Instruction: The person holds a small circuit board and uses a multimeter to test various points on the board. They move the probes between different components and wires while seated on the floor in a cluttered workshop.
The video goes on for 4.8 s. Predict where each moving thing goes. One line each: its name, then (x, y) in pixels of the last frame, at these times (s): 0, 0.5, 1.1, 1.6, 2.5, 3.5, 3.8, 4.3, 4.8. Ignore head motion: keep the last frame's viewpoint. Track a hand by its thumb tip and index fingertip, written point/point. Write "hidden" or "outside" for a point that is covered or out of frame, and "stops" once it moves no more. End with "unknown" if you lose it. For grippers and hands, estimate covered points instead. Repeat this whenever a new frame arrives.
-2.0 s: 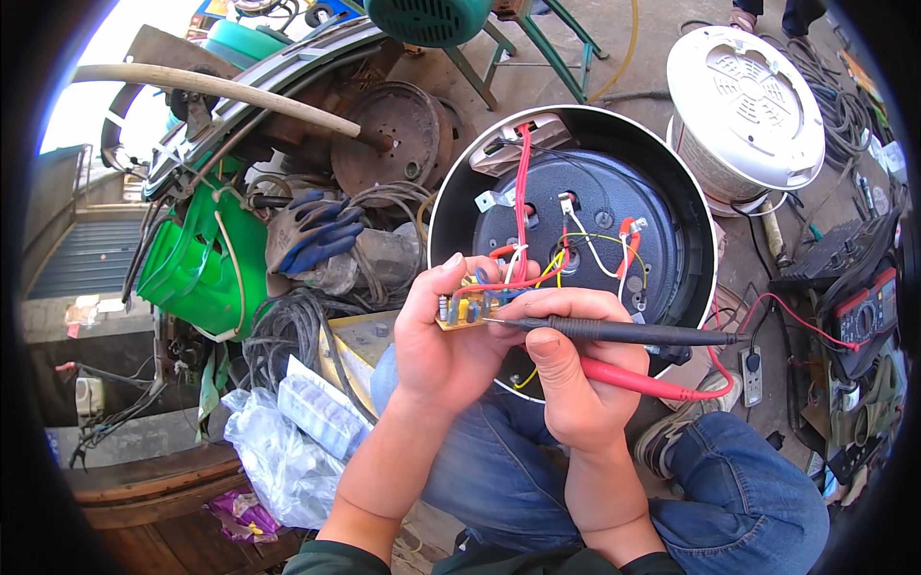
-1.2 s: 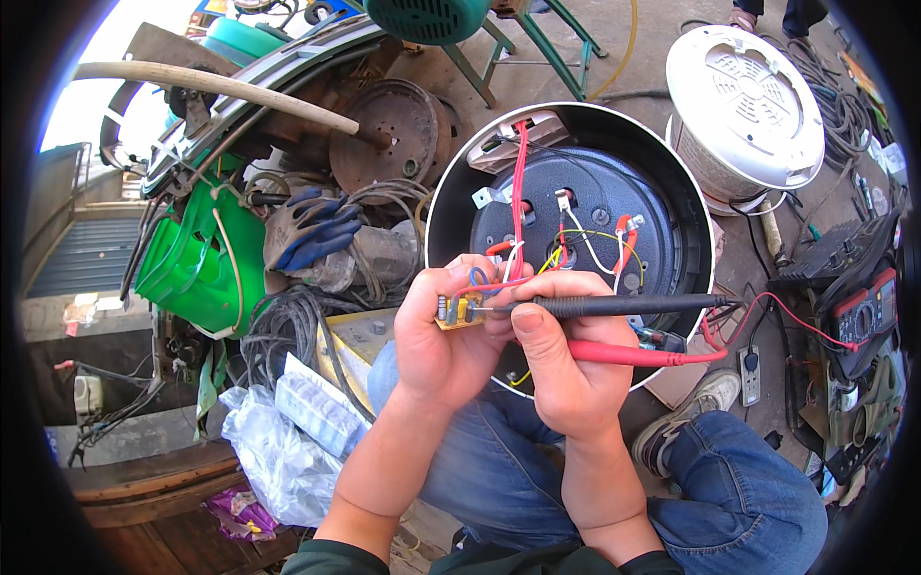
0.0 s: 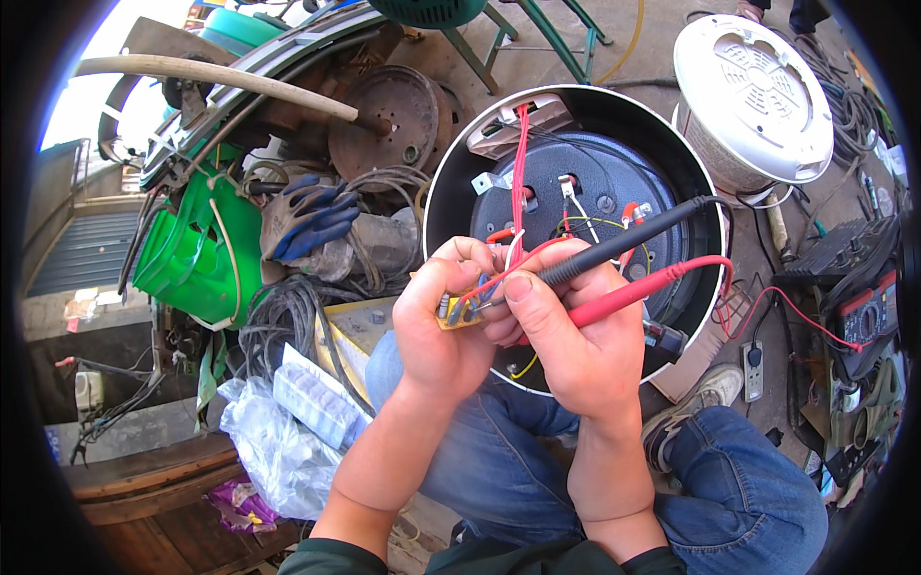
red and black multimeter probes: (612, 273) (601, 273) (612, 307) (612, 304) (605, 287) (607, 347) (610, 338) (602, 347) (577, 398)
left hand: (460, 265)/(477, 264) (461, 262)/(477, 271) (440, 259)/(469, 271) (439, 258)/(468, 270) (453, 259)/(479, 263) (452, 263)/(482, 264) stops
right hand: (512, 277)/(509, 271) (504, 295)/(506, 284) (532, 287)/(520, 281) (527, 286)/(519, 279) (512, 289)/(503, 271) (511, 323)/(517, 301) (533, 315)/(523, 296) (505, 324)/(508, 303) (482, 360)/(504, 329)

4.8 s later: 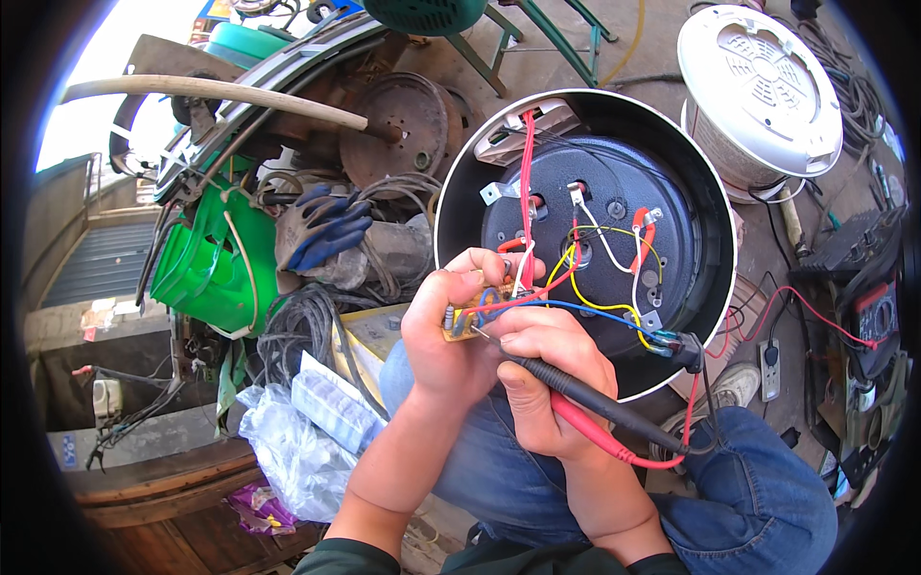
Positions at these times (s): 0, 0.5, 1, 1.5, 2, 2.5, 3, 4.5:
small yellow circuit board: (472, 318) (476, 317) (479, 317) (480, 317) (481, 318) (487, 304) (479, 301) (477, 300)
red and black multimeter probes: (583, 405) (574, 418) (620, 367) (616, 293) (609, 272) (623, 294) (618, 313) (617, 327)
left hand: (460, 277)/(493, 276) (461, 276)/(493, 278) (465, 272)/(496, 275) (466, 272)/(493, 276) (467, 273)/(503, 268) (471, 262)/(495, 272) (462, 262)/(490, 270) (461, 259)/(506, 260)
right hand: (489, 369)/(511, 338) (490, 376)/(514, 345) (520, 332)/(525, 316) (520, 298)/(519, 294) (522, 292)/(522, 278) (536, 288)/(532, 284) (524, 301)/(524, 293) (540, 303)/(534, 291)

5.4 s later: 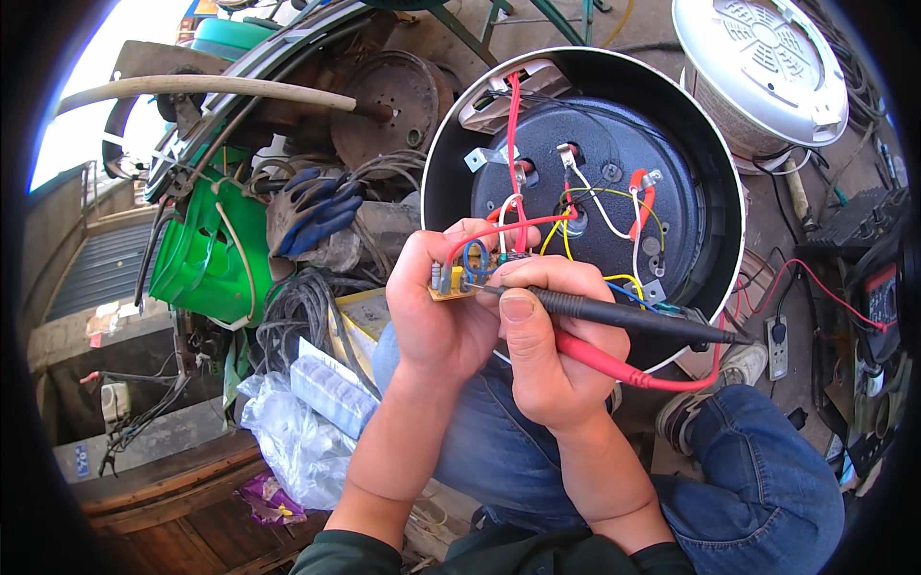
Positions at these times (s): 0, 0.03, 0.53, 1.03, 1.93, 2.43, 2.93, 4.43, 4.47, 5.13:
small yellow circuit board: (468, 277) (470, 277) (477, 278) (479, 279) (480, 271) (481, 271) (480, 281) (468, 276) (468, 275) (442, 270)
red and black multimeter probes: (597, 333) (594, 339) (528, 408) (485, 417) (541, 396) (537, 398) (594, 384) (621, 314) (620, 314) (607, 315)
left hand: (445, 238)/(486, 232) (446, 238)/(486, 233) (445, 241)/(484, 240) (446, 239)/(485, 232) (441, 231)/(495, 227) (439, 235)/(487, 239) (457, 231)/(487, 244) (467, 283)/(461, 224) (460, 280)/(458, 220) (451, 310)/(438, 197)
right hand: (494, 303)/(509, 277) (491, 307)/(507, 278) (448, 363)/(484, 322) (436, 369)/(458, 331) (474, 355)/(508, 313) (477, 349)/(513, 313) (511, 319)/(518, 306) (538, 311)/(531, 314) (540, 311)/(530, 318) (536, 316)/(515, 322)

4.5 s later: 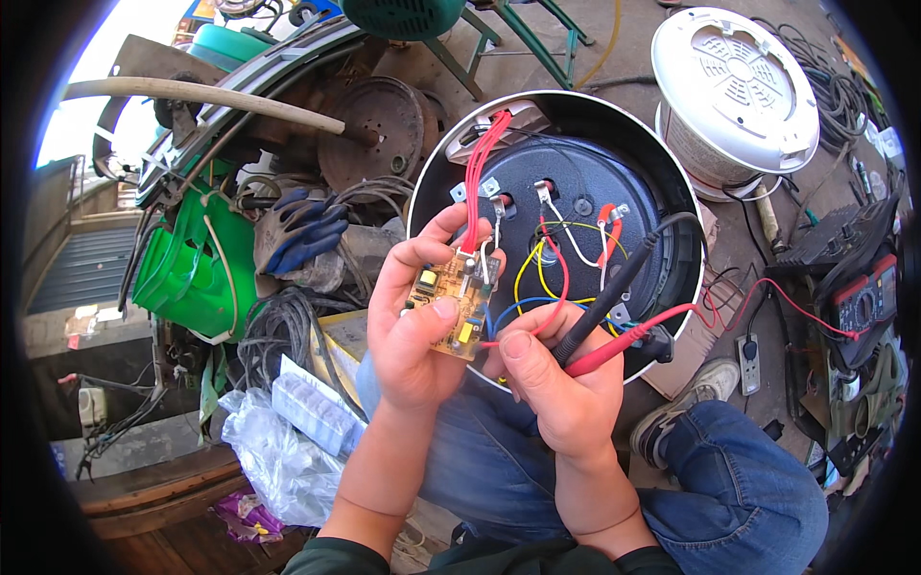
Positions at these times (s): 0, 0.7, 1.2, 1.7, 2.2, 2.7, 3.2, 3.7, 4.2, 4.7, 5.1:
small yellow circuit board: (453, 299) (431, 293) (427, 295) (445, 291) (446, 292) (445, 293) (442, 292) (443, 293) (458, 285) (445, 280) (446, 275)
red and black multimeter probes: (590, 333) (579, 336) (541, 338) (548, 334) (542, 338) (542, 341) (545, 341) (542, 338) (575, 342) (575, 330) (558, 309)
left hand: (446, 303)/(445, 249) (438, 330)/(429, 228) (428, 326)/(447, 205) (439, 318)/(477, 204) (443, 315)/(483, 208) (444, 313)/(483, 207) (442, 315)/(476, 212) (440, 313)/(476, 211) (420, 241)/(474, 232) (368, 244)/(467, 251) (375, 250)/(480, 241)
right hand: (518, 331)/(508, 338) (514, 337)/(494, 343) (464, 355)/(464, 348) (468, 342)/(466, 343) (464, 344)/(475, 345) (467, 350)/(470, 342) (468, 349)/(470, 343) (466, 338)/(481, 348) (479, 332)/(494, 296) (481, 312)/(480, 279) (488, 282)/(488, 254)

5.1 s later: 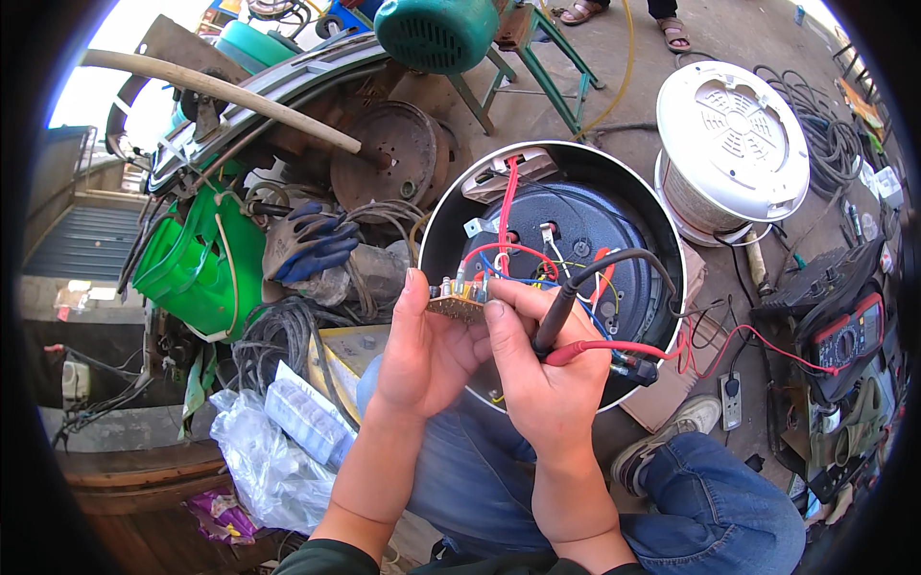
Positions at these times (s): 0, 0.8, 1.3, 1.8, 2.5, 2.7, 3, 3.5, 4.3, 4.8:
small yellow circuit board: (459, 299) (480, 312) (470, 318) (468, 323) (500, 322) (501, 320) (506, 312) (500, 315) (522, 323) (534, 324)
red and black multimeter probes: (557, 336) (581, 357) (552, 369) (551, 370) (552, 351) (541, 352) (549, 353) (594, 361) (630, 387) (762, 433)
left hand: (394, 269)/(491, 271) (431, 301)/(479, 288) (424, 300)/(471, 285) (428, 301)/(472, 283) (461, 321)/(474, 306) (469, 322)/(472, 311) (472, 323)/(469, 318) (454, 316)/(455, 310) (537, 367)/(506, 283) (552, 371)/(515, 290)
right hand: (497, 308)/(499, 283) (508, 323)/(516, 305) (494, 336)/(501, 322) (494, 341)/(501, 326) (515, 323)/(512, 303) (509, 326)/(507, 305) (508, 325)/(507, 305) (539, 338)/(523, 324) (643, 352)/(566, 355) (784, 391)/(776, 366)

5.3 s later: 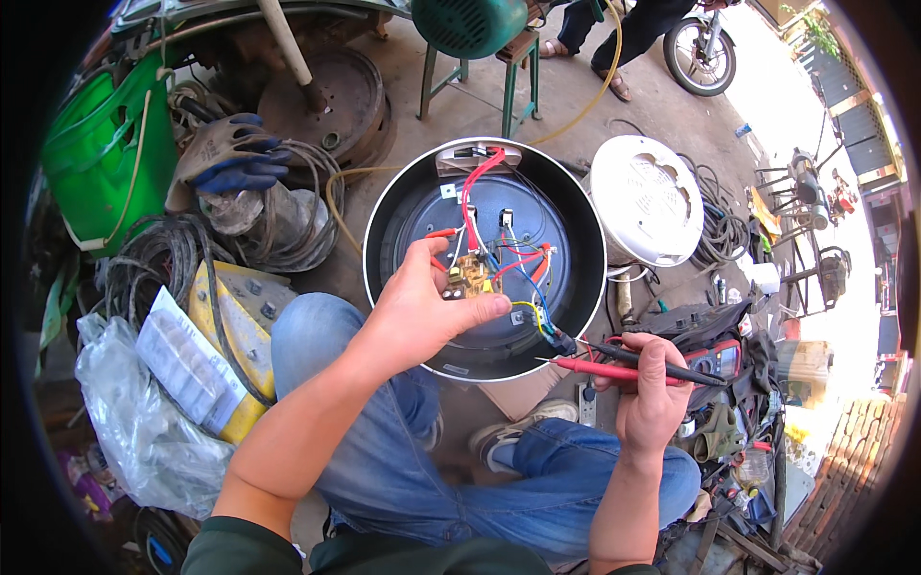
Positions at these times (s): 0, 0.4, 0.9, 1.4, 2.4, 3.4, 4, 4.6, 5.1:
small yellow circuit board: (469, 277) (489, 282) (445, 260) (436, 260) (423, 259) (419, 264) stops
red and black multimeter probes: (636, 367) (627, 370) (623, 365) (505, 386) (568, 359) (542, 333) (533, 338) (522, 344) (517, 339)
left hand: (503, 309)/(446, 250) (498, 308)/(468, 257) (442, 289)/(434, 233) (426, 302)/(436, 223) (388, 208)/(446, 230) (389, 205)/(437, 215) (391, 206)/(441, 217) (410, 213)/(453, 239) (414, 208)/(445, 221)
right hand: (654, 344)/(627, 339) (643, 344)/(616, 345) (624, 346)/(612, 342) (473, 349)/(489, 336) (591, 352)/(562, 334) (542, 327)/(541, 302) (532, 329)/(528, 308) (498, 344)/(520, 310) (497, 333)/(511, 301)

